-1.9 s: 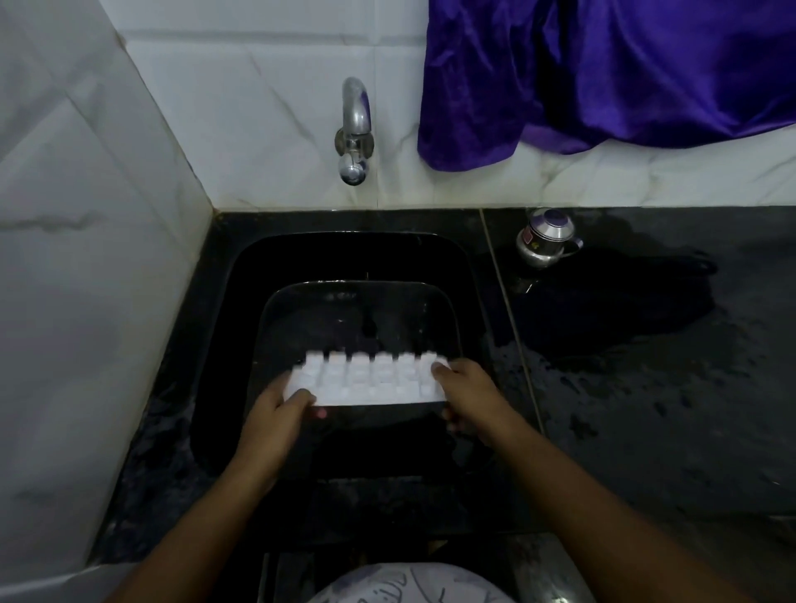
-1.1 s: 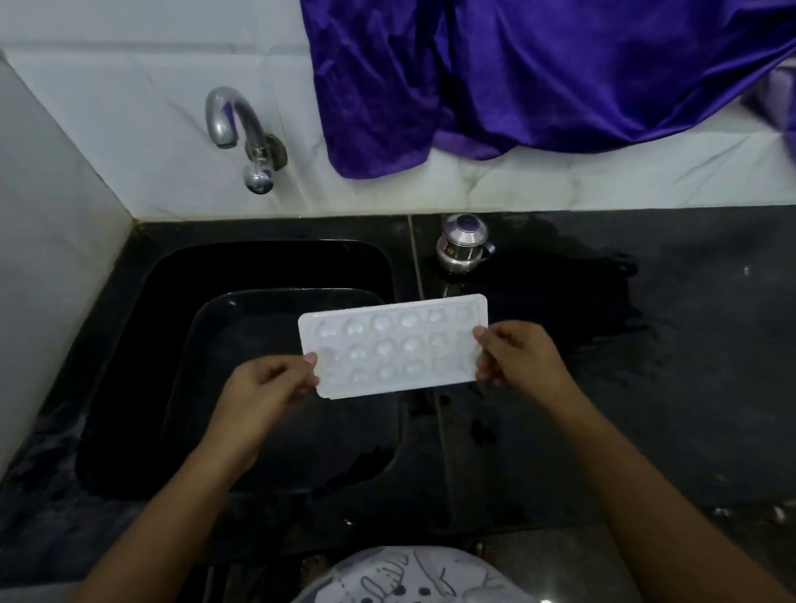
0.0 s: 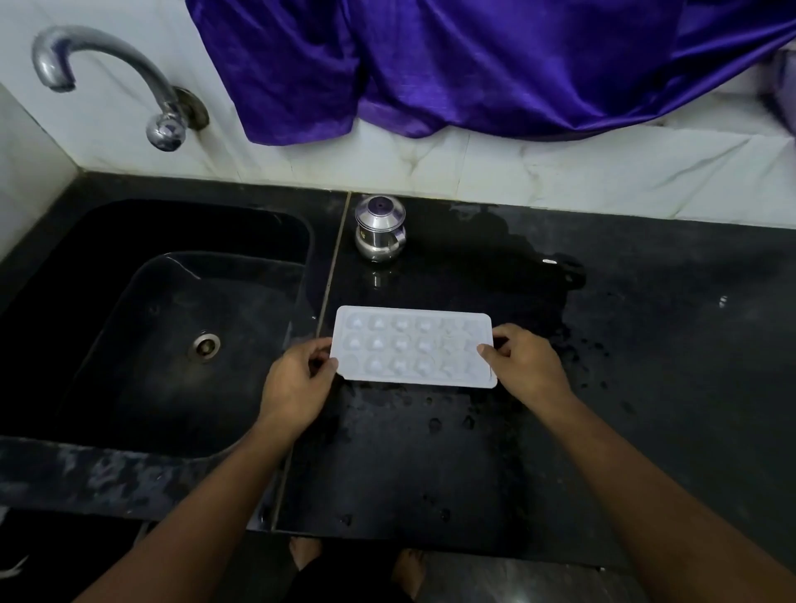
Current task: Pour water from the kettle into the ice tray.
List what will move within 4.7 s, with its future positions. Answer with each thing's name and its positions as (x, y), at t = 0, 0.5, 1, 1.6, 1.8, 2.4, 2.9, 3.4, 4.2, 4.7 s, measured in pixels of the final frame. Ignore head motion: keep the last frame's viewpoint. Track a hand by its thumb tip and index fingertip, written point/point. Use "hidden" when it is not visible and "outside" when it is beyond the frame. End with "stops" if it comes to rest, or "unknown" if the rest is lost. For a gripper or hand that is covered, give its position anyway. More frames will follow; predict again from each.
small steel kettle with purple lid: (379, 229) (379, 229) (381, 229) (506, 283) (540, 307) (542, 327) (541, 325) (541, 322) (515, 310) (523, 312)
left hand: (331, 359)/(329, 339) (380, 386)/(332, 327) (377, 381)/(333, 322) (370, 378)/(332, 327) (367, 377)/(330, 329) (371, 379)/(328, 329) (370, 377)/(328, 330) (370, 378)/(328, 330) (361, 376)/(325, 344) (361, 376)/(326, 345)
right hand: (480, 345)/(489, 340) (398, 235)/(404, 241) (398, 239)/(395, 246) (544, 276)/(558, 296) (579, 294)/(599, 317) (570, 298)/(588, 326) (563, 292)/(578, 325) (567, 290)/(583, 316) (537, 276)/(553, 303) (540, 277)/(554, 306)

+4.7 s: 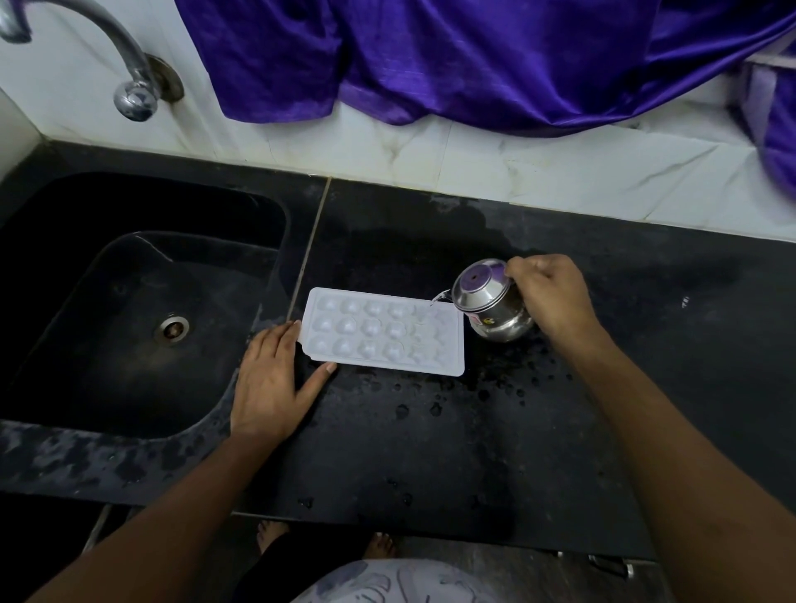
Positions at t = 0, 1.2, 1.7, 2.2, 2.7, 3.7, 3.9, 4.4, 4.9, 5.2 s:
small steel kettle with purple lid: (493, 300) (461, 291) (468, 289) (454, 275) (436, 286) (441, 264) (422, 266) (408, 275) (414, 272) (399, 259)
right hand: (510, 265)/(522, 294) (477, 255)/(489, 285) (487, 251)/(498, 282) (489, 245)/(507, 263) (450, 248)/(463, 279) (475, 236)/(495, 254) (453, 234)/(464, 254) (418, 238)/(436, 266) (430, 233)/(443, 259) (427, 225)/(439, 248)

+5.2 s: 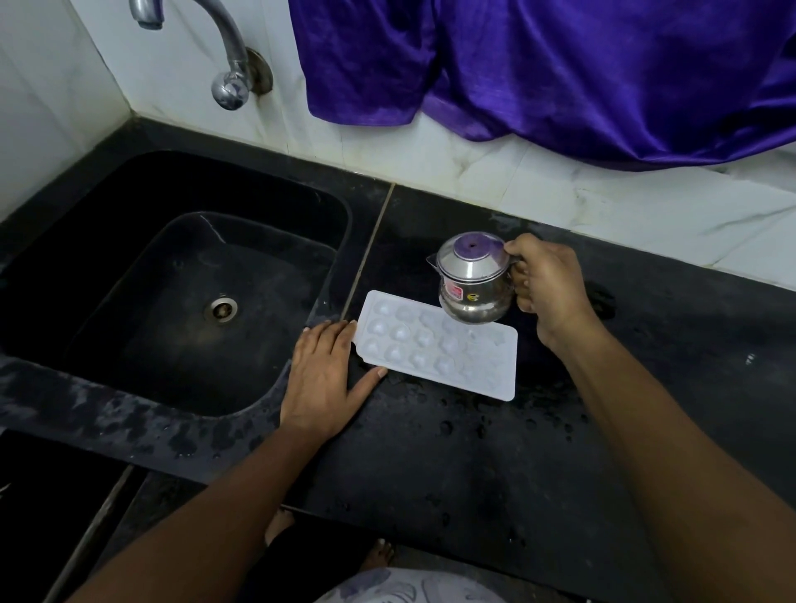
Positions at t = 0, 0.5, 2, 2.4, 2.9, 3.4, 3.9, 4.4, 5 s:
small steel kettle with purple lid: (474, 277) (455, 284) (445, 303) (449, 301) (462, 296) (469, 313) (472, 309) (486, 308) (503, 319)
right hand: (505, 247)/(520, 272) (466, 244)/(484, 272) (453, 262)/(474, 293) (454, 260)/(475, 291) (494, 264)/(511, 292) (479, 275)/(499, 306) (480, 268)/(506, 300) (515, 273)/(528, 297) (517, 282)/(540, 316)

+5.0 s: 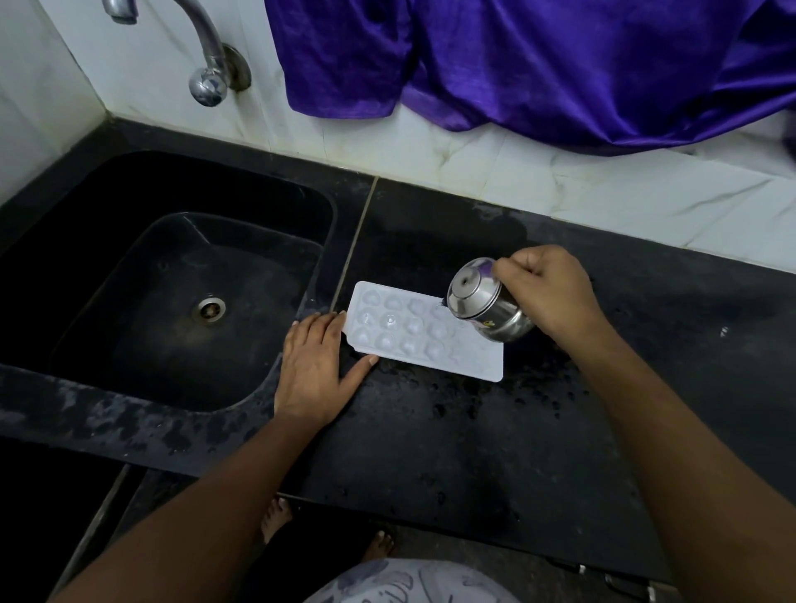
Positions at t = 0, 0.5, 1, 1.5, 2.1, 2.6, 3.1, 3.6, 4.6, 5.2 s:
small steel kettle with purple lid: (488, 300) (491, 296) (507, 294) (514, 310) (516, 309) (535, 310) (542, 323) (545, 318) (568, 325) (571, 322)
right hand: (500, 263)/(522, 294) (500, 260)/(524, 288) (538, 264)/(543, 287) (528, 277)/(549, 310) (524, 270)/(545, 301) (567, 280)/(572, 308) (561, 290)/(580, 322) (555, 282)/(582, 315) (590, 294)/(605, 327) (591, 292)/(612, 326)

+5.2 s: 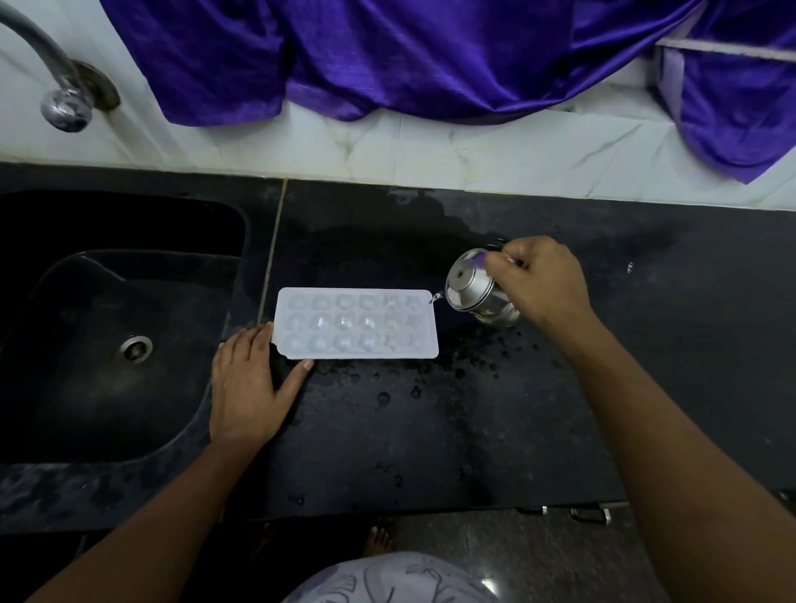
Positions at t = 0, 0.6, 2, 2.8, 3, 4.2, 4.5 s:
small steel kettle with purple lid: (481, 287) (487, 300) (467, 302) (466, 297) (475, 296) (439, 292) (444, 290)
right hand: (492, 256)/(517, 283) (503, 270)/(525, 298) (479, 271)/(509, 302) (477, 265)/(506, 293) (494, 264)/(509, 295) (451, 261)/(479, 289) (465, 255)/(479, 290)

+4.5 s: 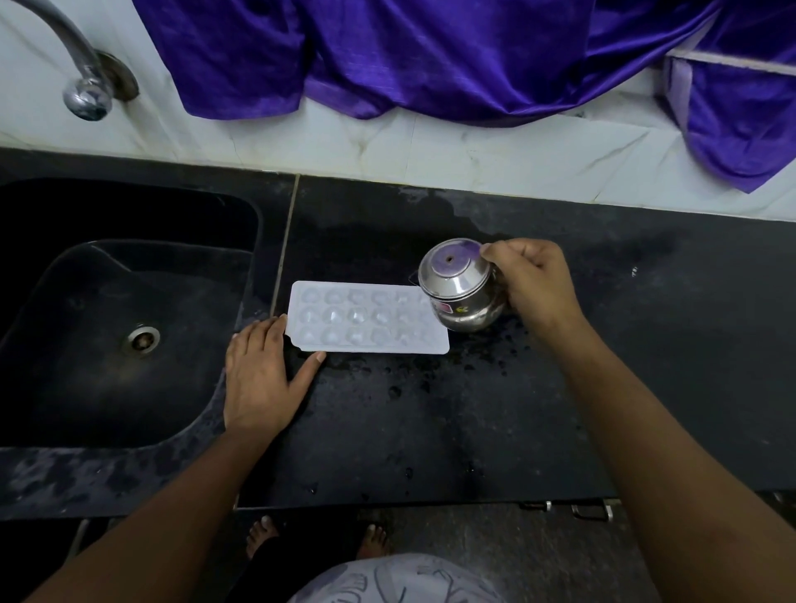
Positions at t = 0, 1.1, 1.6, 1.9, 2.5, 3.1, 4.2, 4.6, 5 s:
small steel kettle with purple lid: (461, 285) (414, 289) (412, 295) (391, 299) (380, 292) (371, 282) (351, 282) (357, 251) (349, 204)
left hand: (317, 352)/(280, 321) (317, 349)/(279, 321) (314, 362)/(277, 318) (309, 376)/(278, 320) (306, 380)/(279, 321) (305, 380)/(279, 323) (303, 378)/(279, 320) (286, 337)/(272, 300) (288, 292)/(277, 266)
right hand: (482, 251)/(496, 285) (417, 260)/(450, 286) (426, 260)/(458, 293) (389, 265)/(421, 295) (379, 260)/(411, 290) (375, 246)/(409, 276) (352, 246)/(389, 275) (392, 224)/(397, 254) (380, 197)/(368, 218)

